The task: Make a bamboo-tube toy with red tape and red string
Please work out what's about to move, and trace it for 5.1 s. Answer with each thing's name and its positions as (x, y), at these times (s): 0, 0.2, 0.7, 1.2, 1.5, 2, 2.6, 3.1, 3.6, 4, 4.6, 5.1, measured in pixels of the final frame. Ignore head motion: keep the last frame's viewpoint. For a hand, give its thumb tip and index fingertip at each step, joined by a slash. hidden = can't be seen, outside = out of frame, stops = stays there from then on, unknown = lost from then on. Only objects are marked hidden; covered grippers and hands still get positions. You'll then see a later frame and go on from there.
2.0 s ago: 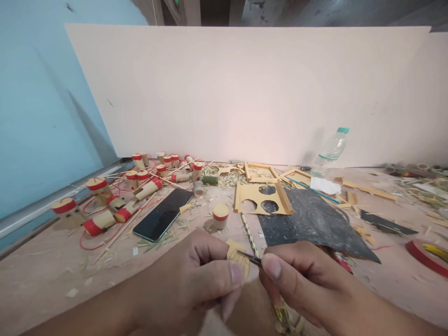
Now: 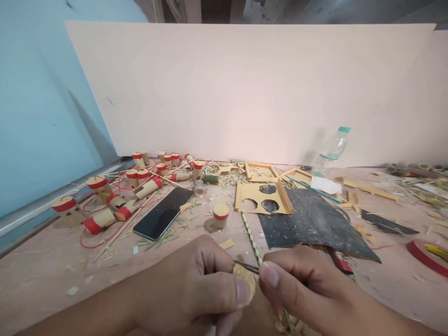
small tan wood-grain disc: (245, 278) (247, 274) (250, 265) (252, 249) (251, 254) (249, 245) (245, 247) (242, 236) (245, 247) (246, 247) (246, 250) (245, 251)
pink-handled thread snips: (258, 272) (263, 257) (278, 242) (276, 241) (276, 235) (277, 229) (269, 231) (264, 241) (264, 247) (264, 246) (263, 250) (262, 251)
left hand: (269, 291)/outside (272, 287)/outside (279, 284)/outside (251, 246)/(244, 262) (252, 256)/(242, 269) (247, 250)/(243, 254) (253, 249)/(248, 293) (254, 238)/(257, 281) (261, 253)/(261, 301) (261, 252)/(257, 306) (262, 253)/(263, 312) (260, 256)/(259, 324)
right hand: (253, 263)/(288, 308) (262, 249)/(289, 302) (246, 269)/(269, 277) (244, 269)/(266, 271) (245, 262)/(261, 261) (246, 253)/(269, 258) (266, 225)/(266, 264) (264, 235)/(276, 280) (262, 236)/(272, 291) (264, 235)/(272, 293) (261, 242)/(271, 303) (261, 241)/(276, 294)

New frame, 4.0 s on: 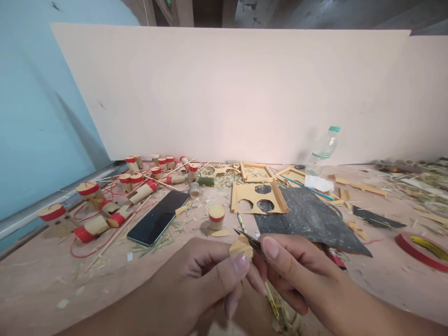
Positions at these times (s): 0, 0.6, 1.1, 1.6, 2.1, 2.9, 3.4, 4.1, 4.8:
small tan wood-grain disc: (241, 248) (241, 252) (240, 253) (236, 255) (234, 261) (233, 269) (233, 274) stops
pink-handled thread snips: (258, 246) (257, 251) (257, 252) (258, 255) (256, 260) (256, 267) (257, 272) stops
left hand: (255, 253)/(253, 308) (257, 254)/(260, 313) (254, 257)/(256, 326) (250, 256)/(235, 324) (247, 265)/(218, 334) (247, 279)/(202, 327) (242, 284)/outside (245, 296)/outside (244, 294)/outside
right hand: (258, 236)/(267, 294) (255, 243)/(267, 304) (255, 242)/(272, 295) (254, 245)/(280, 296) (256, 251)/(277, 305) (254, 256)/(284, 315) (250, 268)/(281, 323) (255, 260)/(281, 322) (251, 256)/(276, 318)

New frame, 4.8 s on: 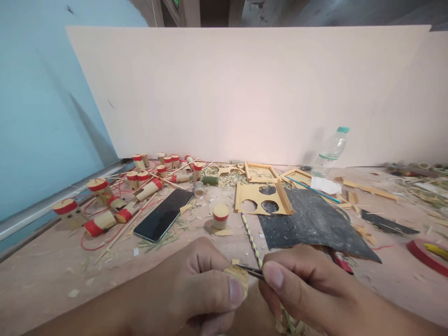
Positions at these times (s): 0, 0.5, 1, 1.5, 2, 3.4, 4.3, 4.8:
small tan wood-grain disc: (238, 276) (239, 280) (244, 275) (247, 272) (250, 260) (250, 254) (249, 264) (257, 291)
pink-handled thread snips: (260, 274) (260, 277) (274, 258) (272, 256) (277, 240) (277, 236) (273, 241) (273, 251)
left hand: (248, 293)/outside (253, 298)/outside (271, 285)/outside (266, 281)/(229, 320) (259, 269)/(241, 286) (253, 244)/(245, 251) (263, 278)/(251, 284) (270, 302)/outside
right hand: (256, 256)/(279, 319) (257, 272)/(285, 320) (247, 300)/(261, 291) (243, 295)/(271, 288) (246, 264)/(276, 273) (250, 254)/(278, 264) (250, 265)/(272, 270) (246, 279)/(277, 288)

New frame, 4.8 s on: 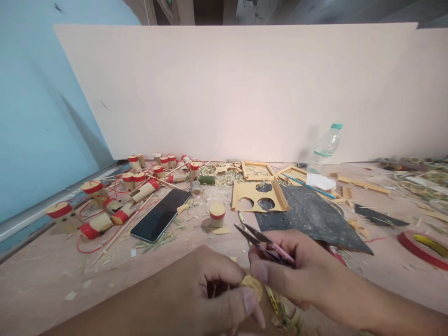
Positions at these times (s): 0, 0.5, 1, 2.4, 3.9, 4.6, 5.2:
small tan wood-grain disc: (253, 287) (239, 242) (238, 240) (235, 255) (237, 264) (237, 269) (242, 266)
pink-handled thread snips: (267, 247) (260, 239) (257, 241) (255, 253) (254, 257) (253, 262) (270, 244)
left hand: (265, 296)/(258, 335) (245, 241)/(245, 285) (247, 237)/(234, 287) (246, 261)/(223, 309) (250, 271)/(218, 321) (246, 276)/(216, 328) (258, 290)/(237, 319)
right hand: (242, 275)/(272, 283) (258, 231)/(270, 276) (252, 236)/(266, 279) (251, 256)/(279, 302) (248, 261)/(283, 306) (242, 271)/(281, 308) (240, 273)/(264, 276)

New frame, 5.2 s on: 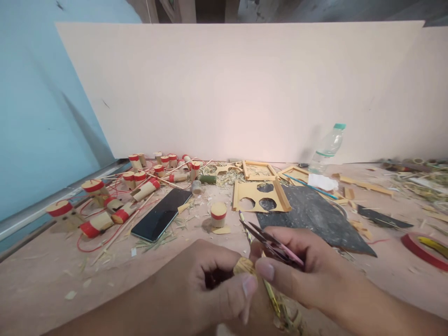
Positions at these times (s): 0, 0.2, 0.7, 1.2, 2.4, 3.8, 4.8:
small tan wood-grain disc: (244, 267) (246, 265) (250, 252) (247, 254) (246, 241) (242, 234) (245, 246)
pink-handled thread snips: (272, 245) (272, 245) (271, 245) (272, 239) (269, 232) (254, 243) (271, 234)
left hand: (260, 291)/(238, 321) (258, 277)/(238, 311) (251, 254)/(241, 269) (244, 246)/(237, 258) (244, 245)/(235, 261) (244, 240)/(229, 259) (248, 247)/(237, 266)
right hand: (242, 274)/(267, 277) (242, 271)/(269, 274) (241, 274)/(268, 275) (247, 265)/(271, 265) (245, 240)/(264, 256) (250, 235)/(261, 278) (241, 255)/(263, 264)

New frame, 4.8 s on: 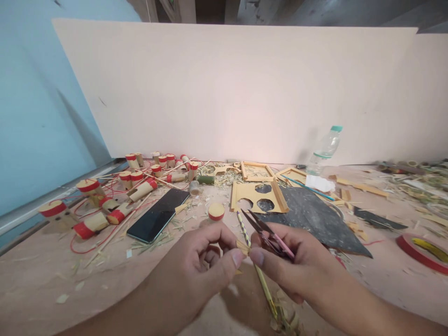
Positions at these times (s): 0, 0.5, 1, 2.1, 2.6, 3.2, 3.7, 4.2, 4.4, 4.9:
small tan wood-grain disc: (243, 247) (237, 240) (235, 237) (238, 239) (239, 242) (239, 241) (240, 241) (239, 243) (243, 254) (245, 249)
pink-handled thread snips: (269, 235) (264, 234) (255, 243) (256, 243) (256, 243) (255, 243) (255, 243) (257, 241) (266, 237) (269, 242)
left hand: (245, 249)/(235, 268) (244, 241)/(233, 263) (242, 232)/(227, 257) (247, 237)/(233, 260) (251, 251)/(235, 266) (250, 244)/(235, 263) (248, 240)/(232, 263) (250, 242)/(232, 263) (253, 254)/(236, 273) (249, 247)/(241, 260)
right hand: (238, 257)/(261, 266) (263, 220)/(264, 266) (253, 235)/(268, 280) (252, 235)/(270, 279) (251, 235)/(268, 280) (253, 236)/(267, 280) (253, 235)/(269, 280) (255, 232)/(272, 278) (247, 241)/(264, 269) (244, 256)/(259, 269)

